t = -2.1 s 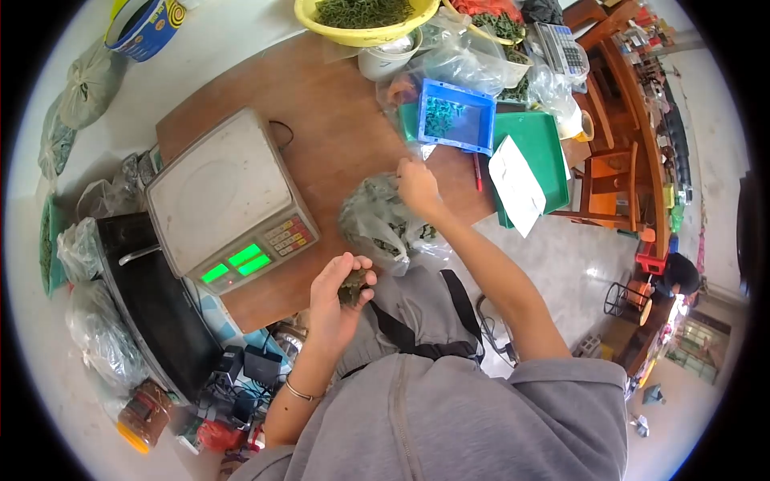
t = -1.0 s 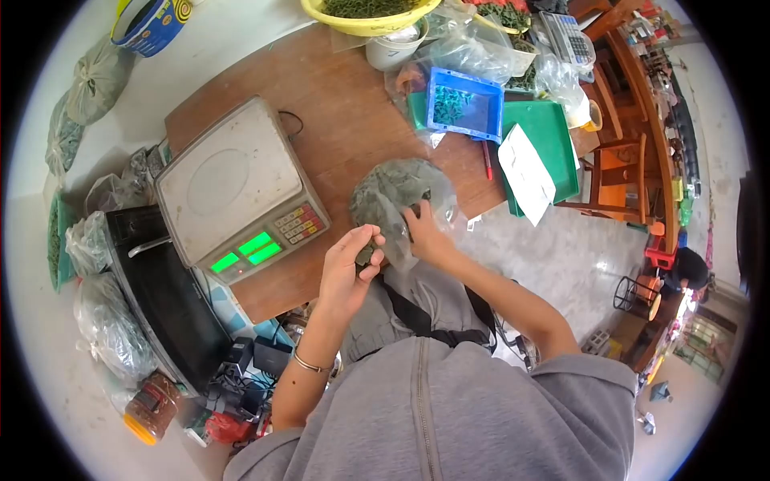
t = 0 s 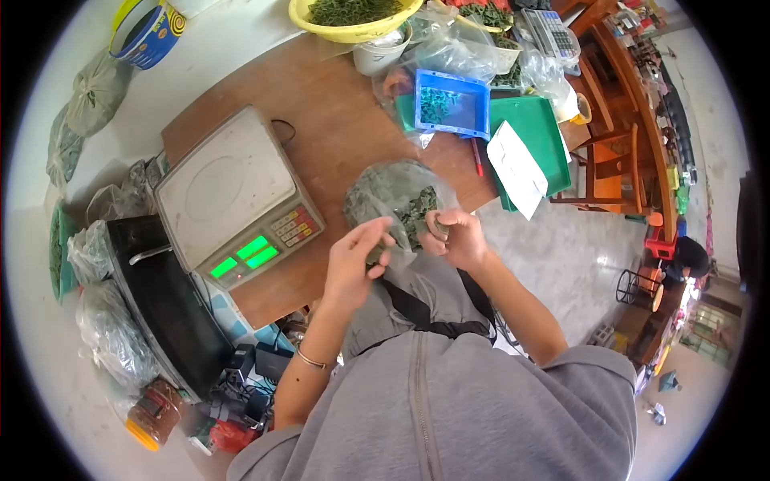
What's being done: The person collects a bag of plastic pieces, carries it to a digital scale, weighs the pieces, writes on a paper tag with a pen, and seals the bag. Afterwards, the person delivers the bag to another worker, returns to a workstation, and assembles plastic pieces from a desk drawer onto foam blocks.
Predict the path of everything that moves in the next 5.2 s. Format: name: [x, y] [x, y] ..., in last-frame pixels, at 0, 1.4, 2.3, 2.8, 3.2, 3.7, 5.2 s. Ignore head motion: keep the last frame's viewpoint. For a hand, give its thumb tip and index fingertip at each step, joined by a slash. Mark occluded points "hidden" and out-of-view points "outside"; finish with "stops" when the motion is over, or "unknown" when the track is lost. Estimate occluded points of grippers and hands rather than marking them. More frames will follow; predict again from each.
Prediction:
bunch of green plastic leaf pieces: [374, 254] [386, 304] [382, 300] [361, 264] [367, 260] [374, 256] [367, 257]
small handful of green leaf pieces: [439, 231] [401, 222] [418, 235] [416, 231] hidden hidden hidden
left hand: [376, 227]/[388, 223] [412, 286]/[415, 243] [406, 279]/[409, 240] [350, 238]/[370, 232] [343, 230]/[364, 222] [367, 227]/[377, 237] [362, 229]/[371, 235]
right hand: [446, 217]/[442, 235] [472, 162]/[372, 164] [471, 168]/[375, 171] [460, 184]/[388, 192] [357, 283]/[346, 271] [416, 211]/[427, 197] [475, 217]/[429, 187]

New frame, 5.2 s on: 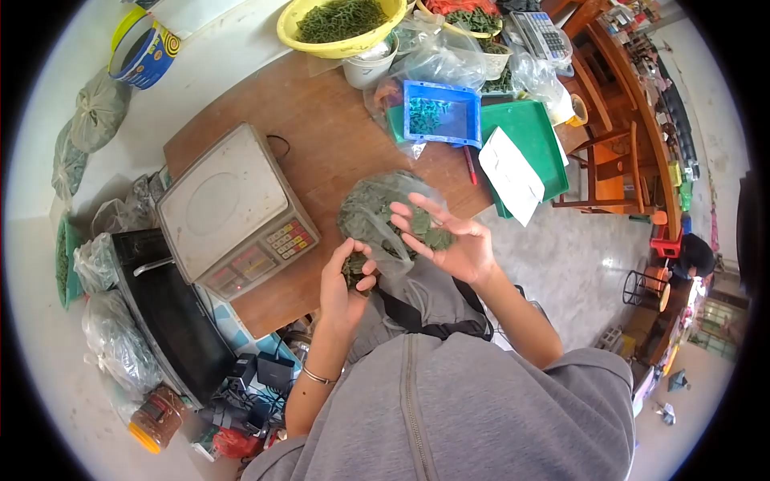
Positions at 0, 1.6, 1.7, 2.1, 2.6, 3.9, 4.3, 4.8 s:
bunch of green plastic leaf pieces: [354, 268] [341, 275] [341, 274] [341, 275] [340, 275] [349, 268] [299, 285] [247, 301]
small handful of green leaf pieces: [430, 230] [410, 254] [410, 252] [418, 249] [437, 246] [360, 238] hidden hidden
left hand: [348, 241]/[357, 247] [331, 249]/[341, 255] [330, 249]/[339, 255] [329, 249]/[339, 254] [329, 250]/[337, 256] [325, 250]/[335, 252] [277, 266]/[283, 256] [220, 297]/[222, 286]
right hand: [457, 226]/[412, 198] [437, 281]/[383, 199] [428, 279]/[384, 197] [431, 250]/[395, 199] [439, 245]/[422, 226] [338, 237]/[339, 240] [274, 289]/[271, 286] [297, 249]/[302, 212]

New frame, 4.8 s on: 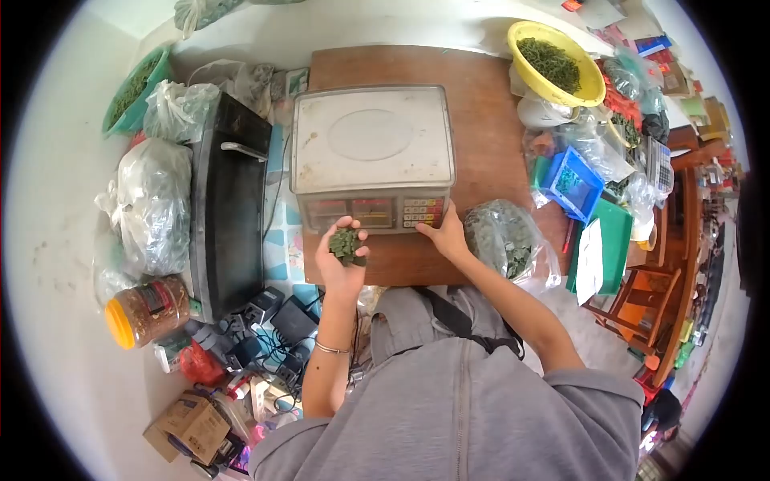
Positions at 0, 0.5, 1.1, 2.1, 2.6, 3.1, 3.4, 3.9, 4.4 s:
bunch of green plastic leaf pieces: [345, 245] [285, 185] [356, 131] stops
left hand: [334, 227]/[346, 218] [272, 168]/[284, 158] [308, 127]/[313, 125] [355, 272]/[303, 240] stops
right hand: [421, 225]/[443, 195] [430, 227]/[446, 210] [457, 250]/[458, 241] [441, 260]/[447, 238] [408, 216]/[450, 183] [416, 211]/[444, 183] [427, 203]/[444, 183] [520, 241]/[549, 217] [507, 265]/[527, 237]

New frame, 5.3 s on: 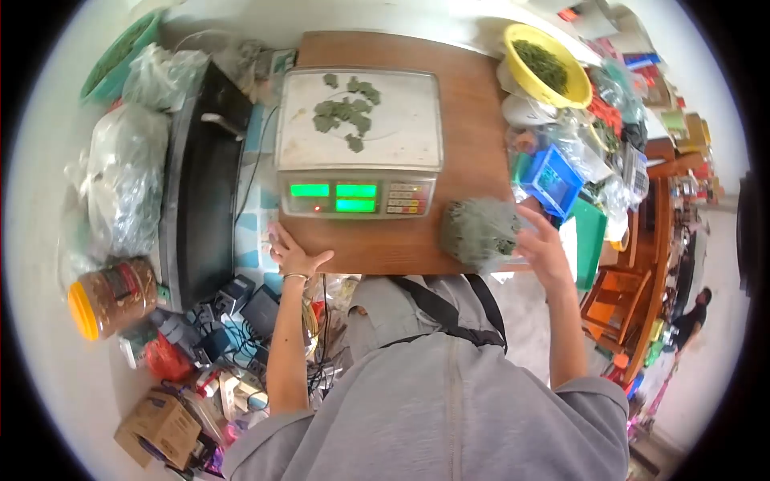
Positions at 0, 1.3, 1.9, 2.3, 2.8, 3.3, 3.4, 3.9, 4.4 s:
clear plastic bag of green pieces: [482, 232] [354, 102] [368, 110] [368, 110] [368, 110] [368, 110] [374, 107] [385, 94] [444, 242]
left hand: [330, 257]/[275, 222] [332, 257]/[275, 223] [332, 257]/[275, 223] [331, 256]/[276, 221] [302, 225]/[263, 203] [383, 102]/[367, 82] [387, 98]/[371, 82] [353, 25]/[364, 22] [408, 244]/[420, 178]
right hand: [521, 237]/[518, 210] [354, 12]/outside [501, 128]/[502, 111] [471, 220]/[468, 210] [469, 225]/[465, 209] [440, 117]/[447, 90] [415, 112]/[425, 80] [485, 55]/[467, 35] [596, 228]/[573, 165]

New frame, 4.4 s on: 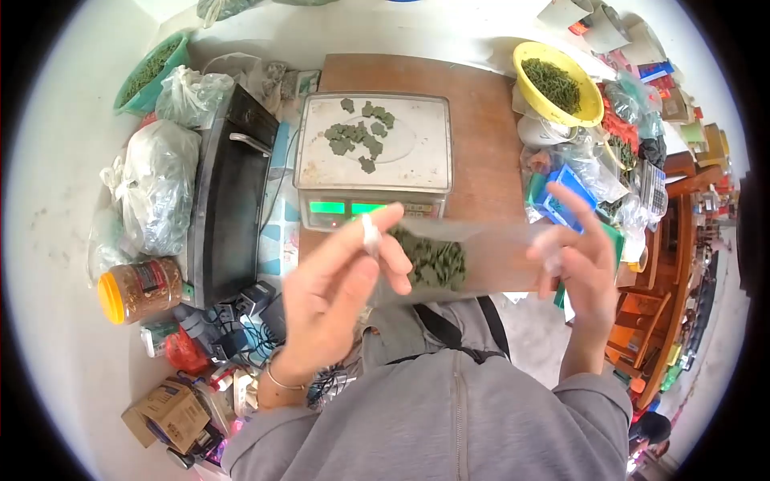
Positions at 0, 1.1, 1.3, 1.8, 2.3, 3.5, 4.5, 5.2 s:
clear plastic bag of green pieces: [439, 261] [404, 271] [404, 278] [405, 268] [404, 270] [409, 266] [503, 222] [503, 222]
bunch of green plastic leaf pieces: [360, 133] [394, 165] [389, 224] hidden hidden hidden hidden hidden
metal scale tray: [373, 142] [428, 172] [439, 195] [429, 242] [412, 265] [377, 140] stops
white paper sheet: [564, 289] [564, 289] [564, 289] [564, 289] [564, 289] [564, 289] [597, 276] [622, 309]
left hand: [373, 261]/[389, 207] [347, 278]/[340, 251] [343, 271]/[336, 246] [349, 261]/[337, 236] [347, 261]/[353, 253] [439, 288]/[438, 274] [587, 250]/[586, 226] [616, 294]/[616, 291]
right hand: [571, 253]/[556, 189] [532, 153]/[529, 165] [544, 171]/[541, 180] [540, 250]/[534, 250] [536, 285]/[529, 265] [446, 143]/[444, 152] [585, 301]/[597, 290] [617, 302]/[618, 297]

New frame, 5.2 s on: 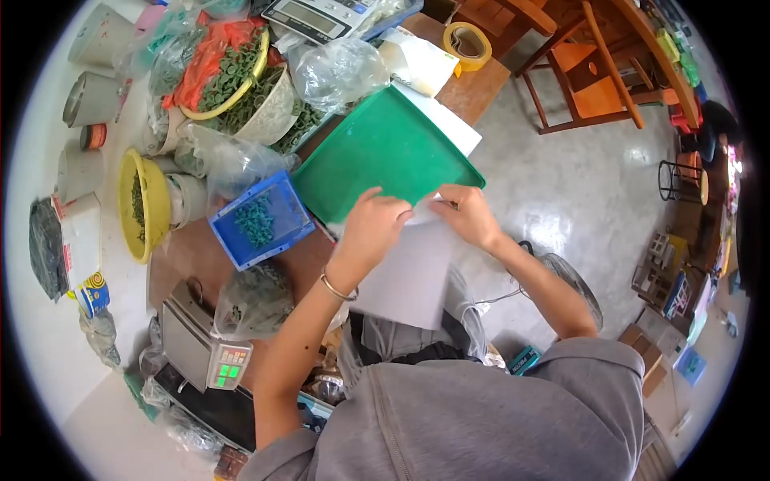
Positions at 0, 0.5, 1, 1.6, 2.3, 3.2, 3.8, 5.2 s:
white paper sheet: [403, 267] [386, 269] [386, 289] [368, 205] [369, 201] [362, 219] stops
small white paper scrap: hidden hidden hidden hidden [423, 147] [318, 297] [320, 289] [312, 287]
red pen: [325, 231] [325, 231] [325, 231] [325, 231] [325, 231] [325, 231] [322, 236] [334, 296]
left hand: [411, 215]/[407, 211] [420, 219]/[413, 217] [405, 211]/[407, 213] [415, 204]/[402, 168] [415, 200]/[408, 170] [309, 289]/[313, 281] [323, 300]/[317, 290] [326, 309]/[314, 298]
right hand: [436, 209]/[430, 200] [433, 216]/[434, 211] [430, 214]/[433, 212] [416, 161]/[421, 163] [425, 145]/[431, 154] [316, 296]/[311, 292] [325, 250]/[319, 235] [312, 290]/[321, 296]

